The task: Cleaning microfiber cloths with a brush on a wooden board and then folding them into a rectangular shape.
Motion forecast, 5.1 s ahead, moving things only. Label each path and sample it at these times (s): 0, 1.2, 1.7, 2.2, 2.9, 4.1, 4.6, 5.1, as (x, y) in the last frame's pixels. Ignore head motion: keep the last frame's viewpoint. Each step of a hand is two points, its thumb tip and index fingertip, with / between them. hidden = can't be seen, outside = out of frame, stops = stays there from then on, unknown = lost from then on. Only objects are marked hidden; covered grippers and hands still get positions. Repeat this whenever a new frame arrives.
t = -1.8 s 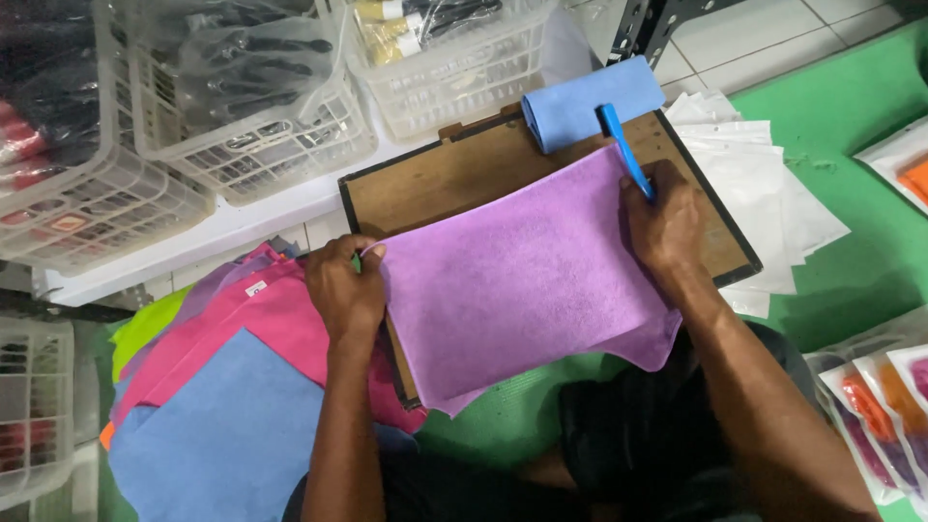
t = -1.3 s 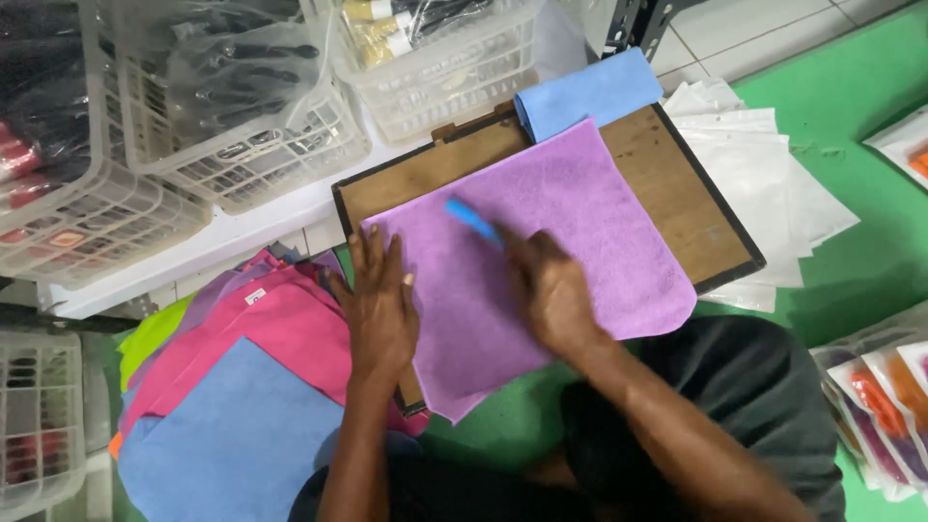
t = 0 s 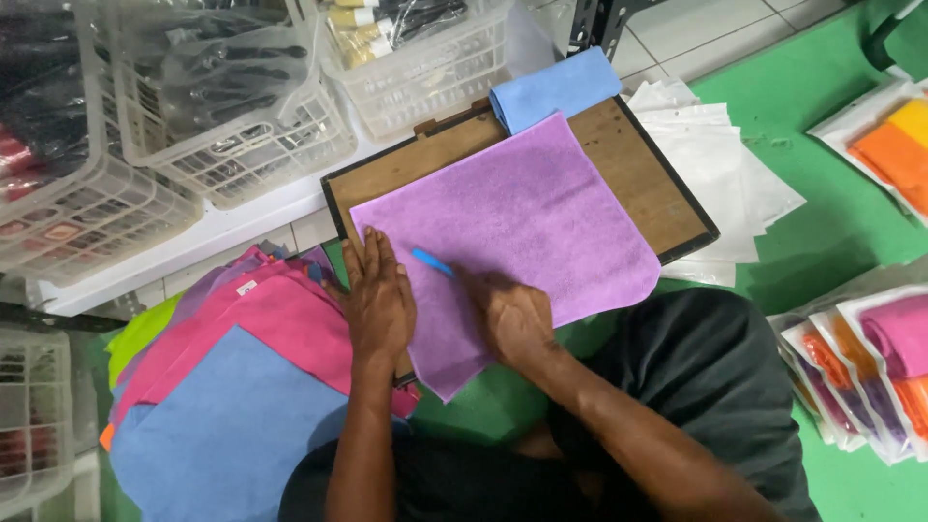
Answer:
blue cleaning brush: (450, 270) (557, 233) (573, 133) (576, 82) (643, 180) (628, 222) (671, 244) (746, 216)
left hand: (399, 269)/(380, 233) (394, 269)/(377, 234) (368, 227)/(360, 200) (343, 182)/(341, 180) (430, 279)/(414, 240) (441, 281)/(415, 244) stops
right hand: (502, 285)/(503, 302) (581, 262)/(582, 250) (572, 159)/(578, 144) (573, 117)/(577, 114) (634, 214)/(631, 196) (627, 273)/(625, 256) (664, 291)/(665, 278) (745, 256)/(746, 225)

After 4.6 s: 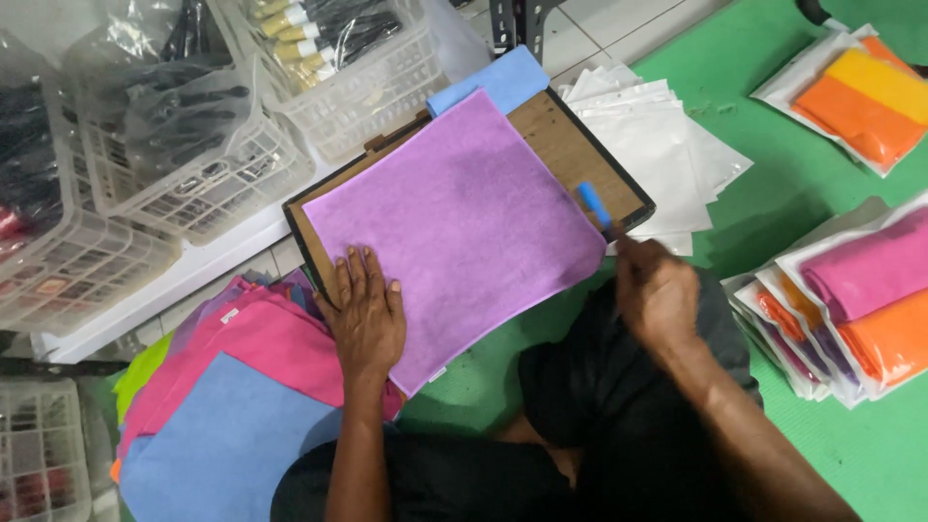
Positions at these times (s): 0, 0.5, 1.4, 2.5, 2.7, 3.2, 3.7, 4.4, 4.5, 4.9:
purple microfiber cloth: (450, 232) (450, 232) (452, 225) (458, 216) (458, 216) (458, 216) (458, 216) (440, 202) (436, 222) (502, 314)
blue cleaning brush: (603, 219) (664, 182) (496, 81) (647, 220) (461, 271) (306, 191) (541, 154) (584, 173) stops
left hand: (394, 287)/(370, 252) (392, 284)/(375, 253) (300, 180)/(285, 166) (415, 317)/(390, 275) (413, 366)/(392, 321) (413, 360)/(396, 331) (376, 373)/(388, 352) (363, 328)/(372, 319) (351, 356)/(356, 337) (264, 389)/(255, 371)
right hand: (607, 264)/(608, 252) (675, 220)/(673, 190) (504, 110)/(506, 98) (666, 265)/(659, 236) (504, 295)/(480, 278) (330, 186)/(306, 186) (554, 177)/(560, 167) (552, 255)/(552, 240) (578, 247)/(567, 233) (642, 187)/(638, 173)

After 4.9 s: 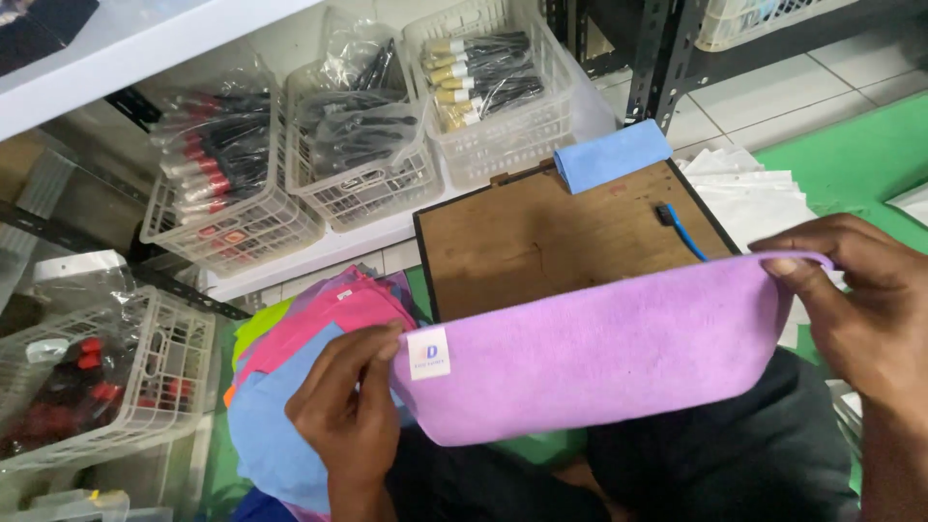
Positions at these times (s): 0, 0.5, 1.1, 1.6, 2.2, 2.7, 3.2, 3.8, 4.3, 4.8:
purple microfiber cloth: (602, 348) (550, 285) (526, 278) (526, 278) (526, 278) (526, 278) (526, 278) (526, 278) (526, 278) (539, 283)
blue cleaning brush: (687, 239) (679, 237) (669, 235) (465, 259) (489, 252) (523, 241) (580, 239) (514, 270) (668, 211) (610, 188)
left hand: (391, 350)/(392, 332) (428, 253)/(431, 242) (433, 281)/(439, 245) (436, 290)/(446, 263) (435, 289)/(443, 257) (445, 288)/(439, 254) (451, 283)/(443, 252) (451, 282)/(443, 251) (445, 275)/(442, 249) (441, 259)/(444, 250)
right hand: (768, 263)/(766, 249) (627, 190)/(629, 182) (693, 260)/(700, 254) (495, 290)/(486, 269) (522, 284)/(520, 285) (549, 282)/(545, 283) (588, 279)/(589, 285) (544, 316)/(541, 312) (669, 242)/(681, 214) (620, 211)/(629, 205)

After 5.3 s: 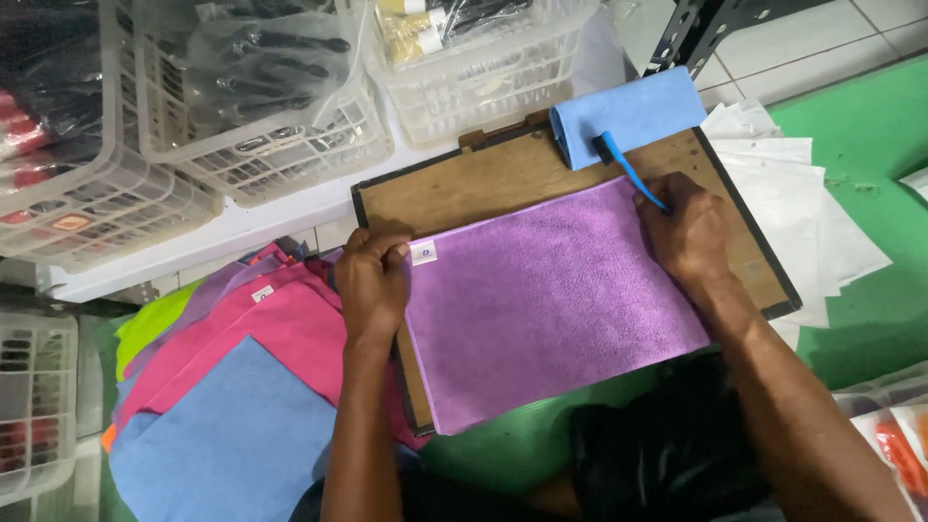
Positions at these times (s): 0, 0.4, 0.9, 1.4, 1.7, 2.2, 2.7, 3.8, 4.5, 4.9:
purple microfiber cloth: (551, 302) (563, 277) (562, 273) (562, 273) (562, 273) (562, 273) (556, 276) (558, 256) stops
blue cleaning brush: (629, 174) (657, 114) (513, 279) (506, 302) (783, 254) (801, 264) (651, 139) (726, 200) (565, 304) (667, 284)
left hand: (408, 247)/(413, 242) (407, 218)/(418, 201) (444, 302)/(427, 257) (446, 300)/(429, 255) (449, 299)/(433, 254) (448, 297)/(431, 253) (414, 213)/(420, 200) (466, 289)/(452, 243) (473, 287)/(451, 243) (491, 304)/(473, 251)
right hand: (640, 198)/(648, 194) (674, 145)/(681, 143) (581, 324)/(567, 328) (562, 334)/(554, 345) (759, 293)/(765, 284) (789, 300)/(791, 275) (654, 174)/(657, 165) (713, 252)/(710, 253) (617, 337)/(605, 343) (658, 339)/(663, 329)

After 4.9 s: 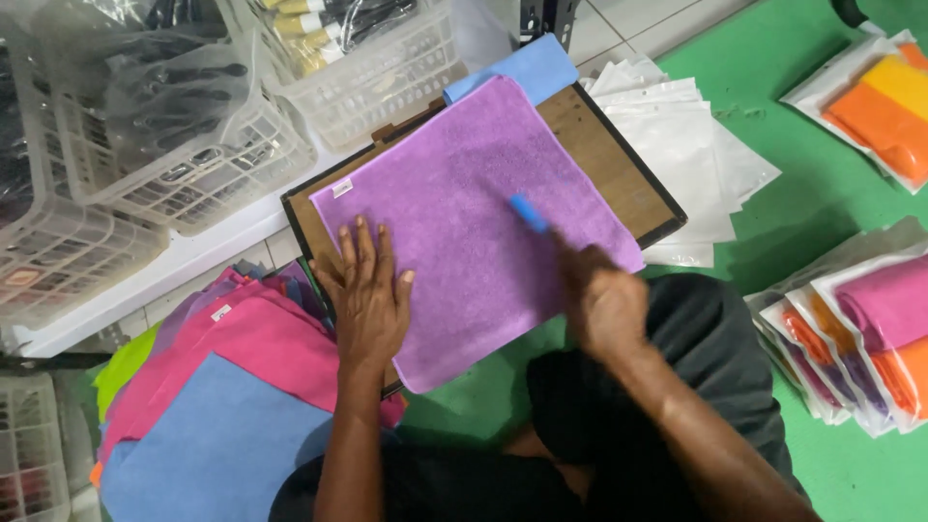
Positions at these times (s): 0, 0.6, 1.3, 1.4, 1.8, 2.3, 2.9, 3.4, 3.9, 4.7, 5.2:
purple microfiber cloth: (471, 229) (471, 229) (471, 229) (471, 229) (471, 229) (471, 229) (471, 229) (471, 229) (508, 299) (459, 294) (459, 280)
blue cleaning brush: (541, 225) (519, 282) (704, 243) (659, 235) (395, 274) (349, 222) (602, 170) (623, 195) stops
left hand: (412, 280)/(386, 236) (446, 306)/(423, 259) (447, 316)/(418, 267) (456, 338)/(423, 285) (436, 371)/(416, 316) (419, 389)/(401, 333) (425, 365)/(430, 314) (445, 389)/(446, 363) (422, 459)/(422, 448) (324, 308)/(327, 293) (315, 306)/(311, 290)
right hand: (558, 279)/(563, 270) (565, 319)/(562, 308) (716, 288)/(709, 252) (686, 288)/(670, 253) (434, 265)/(392, 265) (378, 229)/(339, 218) (625, 192)/(629, 181) (602, 307)/(596, 249) (671, 322)/(649, 307) (509, 198)/(494, 175) (511, 193)/(497, 176)

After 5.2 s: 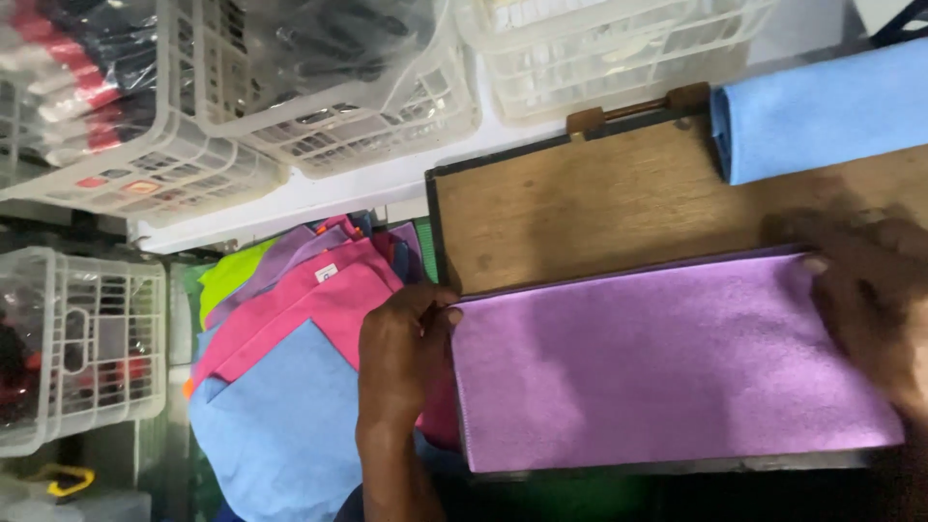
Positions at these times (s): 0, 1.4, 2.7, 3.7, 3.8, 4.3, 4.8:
blue cleaning brush: outside outside (639, 386) outside outside outside outside
left hand: (452, 323)/(450, 298) (461, 299)/(461, 261) (586, 373)/(569, 305) (577, 367)/(555, 299) (580, 366)/(556, 298) (593, 391)/(582, 331) (608, 443)/(616, 386)
right hand: (800, 259)/(786, 222) (759, 304)/(799, 203) (695, 444)/(673, 391) outside outside outside (851, 413)/(908, 416)

